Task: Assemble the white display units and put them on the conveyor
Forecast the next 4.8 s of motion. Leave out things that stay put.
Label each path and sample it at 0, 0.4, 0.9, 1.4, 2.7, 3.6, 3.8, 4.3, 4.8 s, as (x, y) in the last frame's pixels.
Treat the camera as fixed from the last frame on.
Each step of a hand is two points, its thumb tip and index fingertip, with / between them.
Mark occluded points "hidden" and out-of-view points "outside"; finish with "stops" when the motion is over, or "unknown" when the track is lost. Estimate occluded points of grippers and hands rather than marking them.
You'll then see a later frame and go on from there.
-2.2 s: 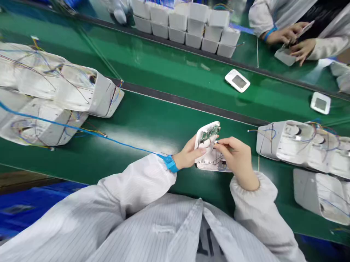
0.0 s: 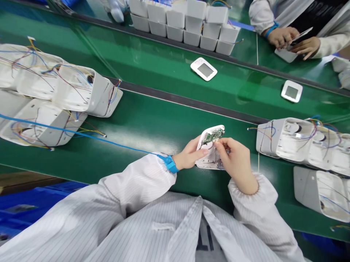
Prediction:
left hand: (210, 151)/(218, 135) (210, 150)/(219, 135) (209, 151)/(218, 145) (210, 104)/(209, 97) (190, 157)/(191, 129) (208, 164)/(213, 128) (207, 165)/(212, 128) (206, 163)/(211, 128) (208, 160)/(216, 131)
right hand: (216, 142)/(216, 146) (217, 141)/(218, 144) (217, 144)/(220, 129) (219, 138)/(223, 135) (210, 157)/(202, 160) (214, 147)/(213, 147) (211, 144)/(212, 146) stops

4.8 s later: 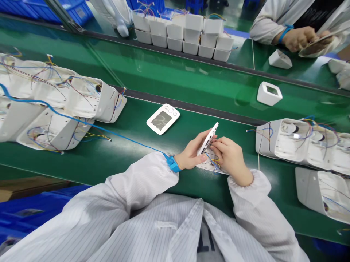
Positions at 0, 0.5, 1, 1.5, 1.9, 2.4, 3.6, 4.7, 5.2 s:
white display front panel: hidden hidden hidden hidden hidden (230, 161) (206, 160) (208, 150) hidden
white base housing with wires: (212, 162) (212, 162) (212, 162) (212, 162) (212, 162) (212, 162) (213, 144) (212, 136) (220, 122)
left hand: (207, 160)/(214, 132) (211, 163)/(220, 135) (208, 162)/(215, 132) (210, 166)/(216, 133) (217, 170)/(218, 135) (213, 179)/(225, 150) (211, 145)/(207, 147) (206, 138)/(205, 141) (204, 137)/(198, 115)
right hand: (212, 145)/(210, 148) (211, 147)/(211, 149) (217, 162)/(213, 162) (214, 155)/(210, 157) (220, 149)/(218, 150) (235, 138)/(229, 135) (223, 141)/(220, 133) (225, 138)/(223, 128) (220, 142)/(222, 130)

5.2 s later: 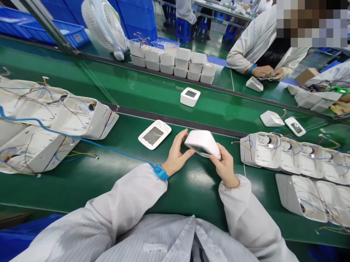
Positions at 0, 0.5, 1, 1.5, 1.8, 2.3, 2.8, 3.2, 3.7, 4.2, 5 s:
white display front panel: (201, 149) (198, 157) (204, 139) (220, 100) stops
white base housing with wires: (203, 140) (199, 150) (205, 142) (220, 105) stops
white display front panel: (155, 135) (155, 135) (155, 135) (155, 135) (155, 135) (155, 135) (155, 135) (155, 135) (155, 135) (156, 135) (194, 153)
white base housing with wires: (302, 197) (302, 197) (302, 197) (302, 197) (302, 197) (302, 197) (302, 197) (300, 194) (251, 194) (208, 177) (207, 179)
left hand: (194, 151)/(188, 131) (199, 157)/(192, 142) (198, 153)/(197, 138) (198, 155)/(200, 150) (198, 156)/(200, 152) (199, 158)/(200, 154) (199, 158)/(199, 154) (199, 157)/(199, 154) (199, 156)/(199, 152) (162, 146)/(153, 130) (195, 158)/(203, 148)
right hand: (209, 154)/(210, 143) (201, 159)/(200, 149) (223, 136)/(217, 140) (208, 140)/(204, 139) (208, 141)/(204, 140) (205, 142)/(202, 142) (228, 158)/(226, 154) (299, 207)/(300, 208) (263, 219)/(257, 217) (221, 170)/(221, 166) (202, 163)/(204, 162)

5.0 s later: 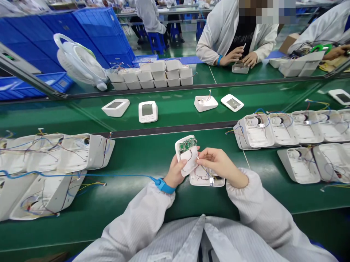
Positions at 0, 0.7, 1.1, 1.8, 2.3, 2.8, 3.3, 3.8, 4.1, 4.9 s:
white display front panel: (187, 154) (188, 161) (193, 161) (194, 160) (194, 161) (194, 162) (196, 156) stops
white base housing with wires: (206, 103) (206, 103) (206, 103) (206, 103) (206, 103) (206, 103) (170, 105) (154, 127) (143, 140) (143, 140)
white display front panel: (232, 103) (232, 103) (232, 103) (232, 103) (232, 103) (232, 103) (232, 103) (232, 103) (232, 103) (179, 107)
left hand: (189, 159)/(196, 147) (184, 170)/(194, 152) (194, 172)/(196, 154) (196, 169)/(200, 155) (193, 169)/(199, 157) (191, 168)/(197, 157) (179, 117)/(174, 109) unknown
right hand: (196, 162)/(199, 160) (202, 159)/(205, 158) (197, 162)/(204, 163) (198, 160)/(203, 162) (198, 159)/(199, 143) (197, 160)/(198, 144) (198, 155)/(201, 150) stops

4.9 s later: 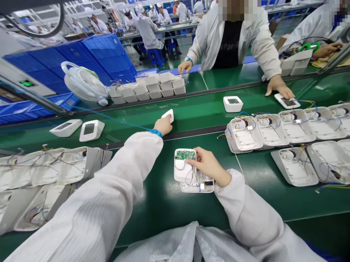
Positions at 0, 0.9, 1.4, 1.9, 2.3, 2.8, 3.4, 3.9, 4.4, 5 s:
white display front panel: (185, 164) (184, 161) (176, 163) (174, 162) (177, 162) (179, 163) (178, 162) (179, 161) (183, 165) (196, 176)
white display front panel: (168, 116) (162, 147) stops
left hand: (169, 126)/(170, 116) (191, 187)/(185, 148) (180, 183)/(178, 152) (176, 182)/(177, 152) (178, 180)/(180, 150) (181, 182)/(183, 152) (181, 180)/(181, 150) (182, 181)/(182, 151) (188, 184)/(183, 152) (193, 191)/(200, 167)
right hand: (186, 162)/(189, 156) (183, 176)/(175, 175) (196, 170)/(194, 171) (186, 164)/(188, 166) (187, 163)/(188, 166) (187, 163)/(190, 167) (200, 162)/(200, 158) (189, 174)/(187, 175) (194, 167)/(193, 170) (200, 165)/(197, 166)

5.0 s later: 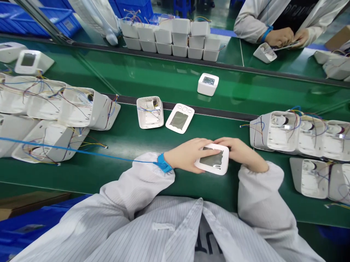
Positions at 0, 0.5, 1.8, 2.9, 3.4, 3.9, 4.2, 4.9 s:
white display front panel: (212, 159) (213, 159) (208, 156) (205, 127) (203, 144) (210, 131) (223, 103) (218, 85)
white base housing with wires: (212, 164) (212, 164) (210, 145) (207, 130) (203, 137) (212, 134) (224, 108) (219, 90)
left hand: (206, 172)/(222, 152) (209, 177)/(219, 145) (209, 149)/(206, 146) (190, 127)/(195, 121) (207, 146)/(200, 130) (194, 132)/(190, 115) (193, 132)/(189, 118) (171, 124)/(171, 123)
right hand: (218, 150)/(213, 149) (211, 136)/(210, 132) (216, 138)/(215, 137) (206, 142)/(206, 134) (207, 146)/(206, 136) (221, 131)/(221, 130) (233, 111)/(225, 113) (185, 125)/(192, 119)

